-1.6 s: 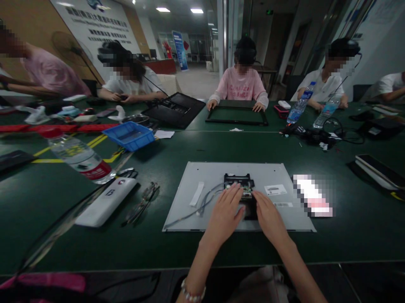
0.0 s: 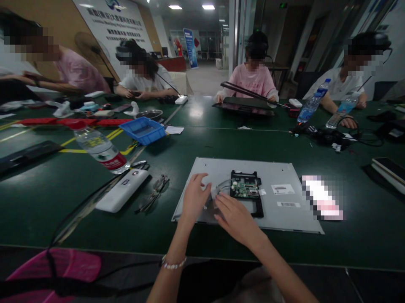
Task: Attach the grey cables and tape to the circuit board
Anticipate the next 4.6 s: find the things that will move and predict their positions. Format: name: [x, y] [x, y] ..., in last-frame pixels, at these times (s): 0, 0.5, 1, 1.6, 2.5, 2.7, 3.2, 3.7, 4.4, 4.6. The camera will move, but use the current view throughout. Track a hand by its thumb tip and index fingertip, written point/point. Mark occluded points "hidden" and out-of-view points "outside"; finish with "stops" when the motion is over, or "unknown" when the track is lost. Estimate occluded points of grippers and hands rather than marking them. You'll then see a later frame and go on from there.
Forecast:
small white tape piece: [262, 192] [262, 192] [262, 192] [262, 192] [262, 192] [260, 191] [272, 188] stops
left hand: [209, 184]/[210, 177] [213, 201]/[218, 192] [213, 201]/[216, 190] [213, 202]/[215, 194] [219, 209]/[222, 201] [216, 211]/[220, 201] [210, 207]/[219, 201] [208, 197]/[212, 194] [237, 170]/[238, 173] [242, 171]/[245, 172]
right hand: [218, 217]/[213, 202] [217, 228]/[213, 206] [219, 226]/[214, 209] [221, 221]/[214, 215] [268, 202]/[263, 188] [265, 201]/[259, 191] [278, 195]/[270, 189] [283, 196]/[275, 188] [281, 196]/[273, 191] [281, 194]/[273, 186]

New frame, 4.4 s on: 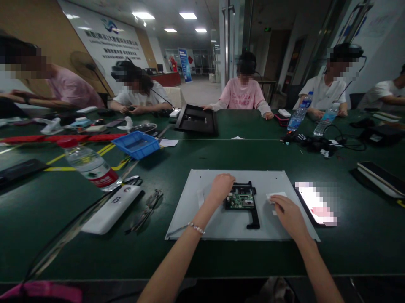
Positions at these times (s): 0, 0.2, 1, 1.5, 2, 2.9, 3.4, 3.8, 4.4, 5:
small white tape piece: [233, 182] [239, 180] [246, 197] [250, 180] [245, 183] stops
left hand: [233, 181]/[234, 184] [238, 182]/[241, 182] [242, 201]/[247, 194] [235, 210]/[239, 200] [235, 211]/[239, 200] [235, 210]/[240, 199] [234, 210]/[239, 198] [234, 210]/[239, 198] [233, 211]/[239, 199] [234, 212]/[240, 202]
right hand: [278, 206]/[270, 201] [277, 203]/[269, 196] [253, 201]/[246, 200] [253, 180]/[249, 178] [249, 184]/[244, 184] [247, 184]/[243, 184] [247, 184]/[243, 184] [246, 184]/[243, 185] [268, 190]/[263, 184] [275, 203]/[270, 199]

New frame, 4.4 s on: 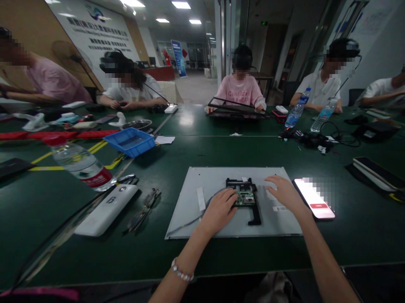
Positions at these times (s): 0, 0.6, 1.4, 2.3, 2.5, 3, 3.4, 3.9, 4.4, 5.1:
small white tape piece: [270, 194] [270, 196] [259, 192] [269, 197] stops
small white tape piece: [245, 179] [245, 179] [245, 179] [248, 179] [248, 178] [262, 179] stops
left hand: [234, 208]/[240, 197] [235, 209]/[241, 199] [234, 209]/[241, 198] [247, 180]/[247, 183] [246, 177]/[245, 181] [263, 180]/[262, 180] [243, 200]/[241, 172] [232, 207]/[234, 175] stops
right hand: [268, 186]/[263, 181] [275, 199]/[270, 195] [265, 198]/[261, 193] [273, 203]/[266, 198] [274, 205]/[267, 199] [278, 207]/[269, 198] [276, 205]/[269, 196] [263, 183]/[260, 178] [265, 181]/[261, 180] [263, 179]/[260, 179]

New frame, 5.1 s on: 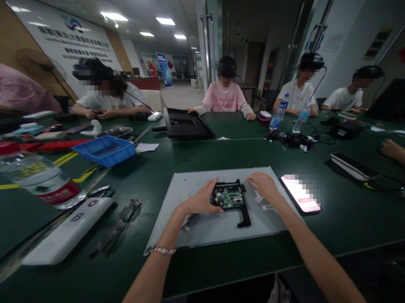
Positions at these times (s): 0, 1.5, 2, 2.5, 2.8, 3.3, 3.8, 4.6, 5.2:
small white tape piece: [248, 179] [218, 180] [218, 179] [219, 178] [222, 180] [222, 180] [222, 180] [219, 180] [246, 177]
right hand: [250, 180]/[248, 180] [223, 181]/[221, 184] [223, 181]/[221, 183] [226, 182]/[223, 184] [229, 181]/[225, 179] [265, 203]/[260, 195] [264, 200]/[258, 197] [225, 184]/[219, 182] [249, 178]/[245, 175]

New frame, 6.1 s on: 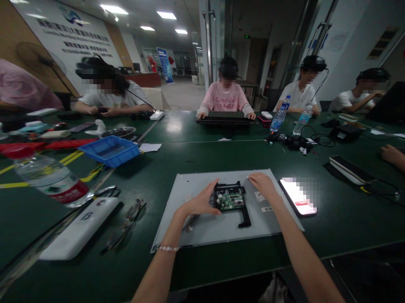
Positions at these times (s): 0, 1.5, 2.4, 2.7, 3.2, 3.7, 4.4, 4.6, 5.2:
small white tape piece: [260, 198] [260, 198] [260, 198] [260, 198] [260, 198] [261, 201] [248, 202] stops
small white tape piece: [248, 178] [232, 181] [221, 184] stops
left hand: [218, 214]/[218, 179] [220, 217]/[219, 181] [220, 218]/[219, 181] [219, 218]/[219, 181] [231, 213]/[231, 190] [246, 226]/[245, 204] [245, 227]/[246, 204] [245, 227]/[246, 204] [196, 199]/[194, 186]
right hand: [251, 180]/[248, 180] [234, 182]/[232, 182] [226, 186]/[223, 187] [225, 187]/[222, 185] [265, 201]/[258, 194] [266, 203]/[260, 200] [252, 206]/[247, 205] [252, 208]/[246, 203] [258, 208]/[251, 200]

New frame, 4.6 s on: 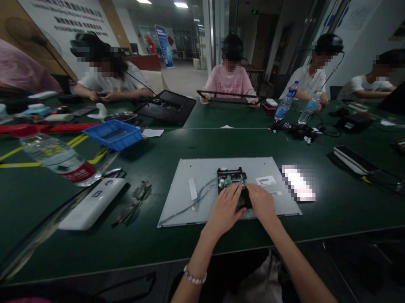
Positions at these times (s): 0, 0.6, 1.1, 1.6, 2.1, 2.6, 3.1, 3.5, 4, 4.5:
long white tape strip: [193, 189] [195, 190] [196, 191] [203, 198] [202, 194] [204, 197] [204, 198] [202, 193] [189, 189] [188, 188]
small white tape piece: [247, 185] [248, 187] [248, 187] [248, 187] [248, 187] [248, 187] [248, 187] [247, 186] [260, 185] [260, 184]
left hand: [244, 208]/[245, 187] [196, 181]/[195, 169] [193, 180]/[195, 181] [200, 187]/[201, 186] [203, 202]/[207, 193] [203, 201]/[204, 190] [202, 202]/[203, 192] [204, 209]/[211, 205] [194, 198]/[199, 196] [224, 173]/[226, 171]
right hand: [251, 192]/[245, 187] [257, 191]/[250, 185] [258, 191]/[251, 185] [225, 204]/[216, 194] [207, 224]/[202, 209] [206, 237]/[204, 214] [252, 197]/[246, 188] [252, 190]/[246, 187] [267, 190]/[259, 183] [268, 189]/[261, 185]

